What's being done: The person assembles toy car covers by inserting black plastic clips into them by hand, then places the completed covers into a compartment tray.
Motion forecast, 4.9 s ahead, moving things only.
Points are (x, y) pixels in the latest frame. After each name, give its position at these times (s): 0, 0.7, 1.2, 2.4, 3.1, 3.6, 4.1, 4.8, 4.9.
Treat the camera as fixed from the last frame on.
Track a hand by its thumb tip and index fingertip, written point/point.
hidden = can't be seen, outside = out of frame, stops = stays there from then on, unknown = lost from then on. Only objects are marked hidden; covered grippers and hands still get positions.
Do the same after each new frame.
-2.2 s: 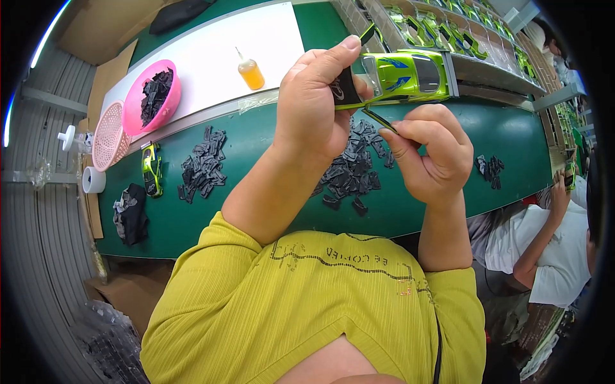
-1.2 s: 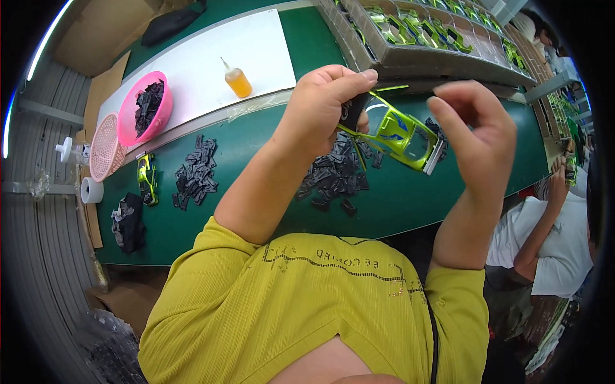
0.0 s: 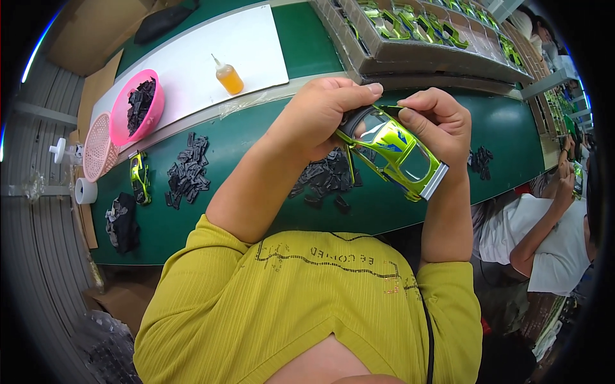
green toy car cover: (392, 149) (373, 108) (375, 113) (466, 36) hidden hidden hidden hidden hidden
green toy car cover: (140, 179) (140, 179) (140, 179) (140, 179) (140, 179) (137, 164) (235, 186) (279, 123) (276, 115)
left hand: (375, 83)/(371, 100) (350, 56)/(346, 71) (350, 62)/(342, 79) (341, 139)/(337, 138) (195, 179)/(187, 179) (140, 170)/(138, 165) (209, 175)/(244, 162) (280, 137)/(285, 130) (279, 130)/(272, 116)
right hand: (402, 113)/(404, 106) (374, 137)/(392, 72) (381, 136)/(393, 91) (475, 44)/(471, 30) unknown

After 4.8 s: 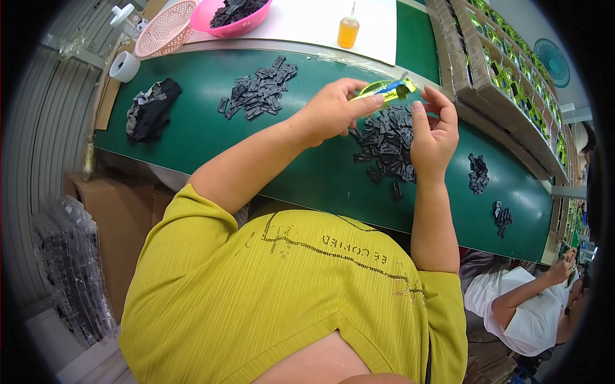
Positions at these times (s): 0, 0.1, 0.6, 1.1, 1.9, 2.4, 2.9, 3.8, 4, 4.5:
green toy car cover: (384, 92) (383, 84) (388, 104) (378, 95) (383, 102) (385, 101) (385, 117) (384, 128) (379, 156) (378, 170)
left hand: (382, 103)/(376, 102) (381, 98)/(370, 84) (389, 126)/(381, 97) (370, 119)/(368, 78) (359, 116)/(372, 84) (368, 107)/(369, 74) (366, 124)/(374, 102) (361, 96)/(371, 105) (367, 104)/(378, 118) (370, 120)/(379, 128)
right hand: (417, 103)/(423, 90) (411, 105)/(415, 91) (406, 116)/(401, 94) (393, 123)/(398, 114) (371, 130)/(376, 125) (380, 131)/(384, 124) (389, 134)/(391, 117) (431, 121)/(403, 126) (415, 124)/(403, 120) (390, 142)/(388, 132)

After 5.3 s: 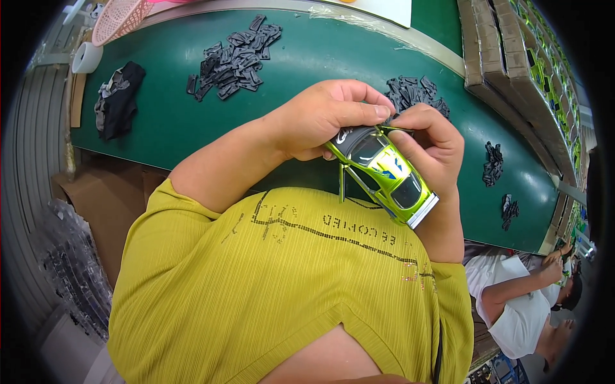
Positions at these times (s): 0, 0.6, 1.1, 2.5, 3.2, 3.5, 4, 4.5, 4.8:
green toy car cover: (382, 170) (385, 92) (394, 90) (402, 102) (400, 99) (390, 84) (393, 93) (398, 95) (401, 102)
left hand: (382, 112)/(387, 115) (344, 43)/(353, 48) (379, 80)/(365, 81) (390, 111)/(353, 105) (379, 99)/(353, 97) (373, 78)/(347, 84) (382, 90)/(354, 94) (379, 98)/(346, 97) (385, 105)/(352, 101)
right hand: (391, 133)/(395, 127) (428, 111)/(425, 108) (385, 124)/(393, 117) (393, 120)/(393, 145) (387, 117)/(388, 141) (400, 116)/(377, 111) (380, 128)/(388, 124) (402, 122)/(390, 145) (390, 123)/(388, 145)

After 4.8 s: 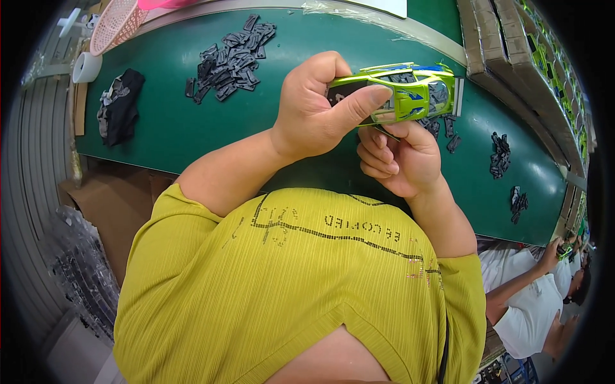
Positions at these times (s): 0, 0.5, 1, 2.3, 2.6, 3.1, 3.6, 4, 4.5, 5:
green toy car cover: (399, 95) (394, 91) (388, 81) (390, 76) (389, 77) (380, 74) (383, 79) (380, 70) (382, 76) (388, 83)
left hand: (381, 98)/(348, 97) (373, 87)/(342, 90) (370, 68)/(342, 80) (371, 115)/(379, 104) (378, 119)/(377, 103) (369, 113)/(370, 103) (367, 117)/(369, 111) (363, 111)/(367, 103) (368, 116)/(372, 109) (364, 115)/(372, 106)
right hand: (389, 117)/(387, 140) (396, 114)/(395, 143) (393, 109)/(398, 139) (388, 117)/(398, 112) (393, 118)/(404, 110) (387, 118)/(397, 113) (384, 127)/(393, 124) (390, 118)/(398, 112) (389, 123)/(395, 118) (392, 122)/(401, 115)

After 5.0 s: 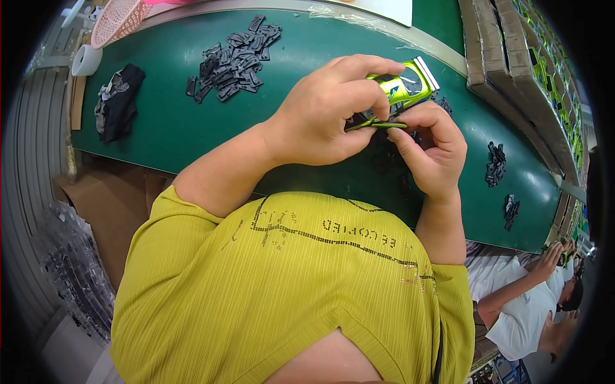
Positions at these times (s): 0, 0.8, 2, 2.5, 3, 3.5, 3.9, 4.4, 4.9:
green toy car cover: (392, 91) (397, 92) (404, 96) (392, 90) (391, 91) (392, 98) (406, 92) (403, 104) (404, 106)
left hand: (367, 121)/(376, 114) (365, 121)/(373, 110) (387, 123)/(382, 36) (385, 88)/(379, 77) (385, 89)/(377, 82) (386, 101)/(378, 83) (377, 109)/(384, 65) (379, 113)/(388, 74) (384, 116)/(392, 77)
right hand: (394, 130)/(402, 123) (393, 139)/(407, 135) (403, 121)/(392, 112) (395, 129)/(403, 119) (394, 133)/(412, 132) (382, 128)/(395, 127) (422, 119)/(415, 103) (401, 125)/(389, 136) (395, 121)/(387, 140)

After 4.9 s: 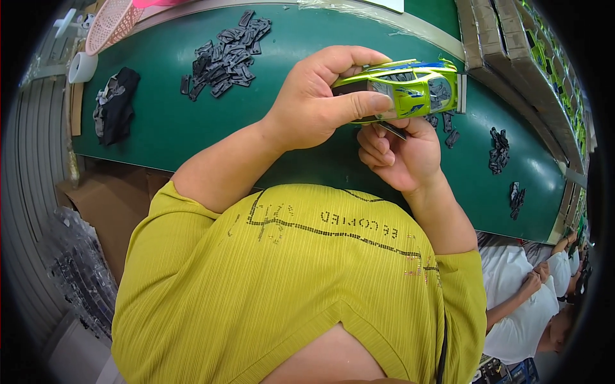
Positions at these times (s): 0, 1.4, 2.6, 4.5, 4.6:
green toy car cover: (400, 92) (376, 84) (376, 73) (434, 118) (431, 116)
left hand: (379, 103)/(385, 63) (374, 86)/(369, 54) (351, 78)/(355, 53) (408, 141)/(446, 96) (407, 138)/(441, 94)
right hand: (392, 108)/(384, 128) (372, 124)/(379, 114) (389, 103)/(415, 93) (471, 103)/(458, 106) (472, 103)/(458, 107)

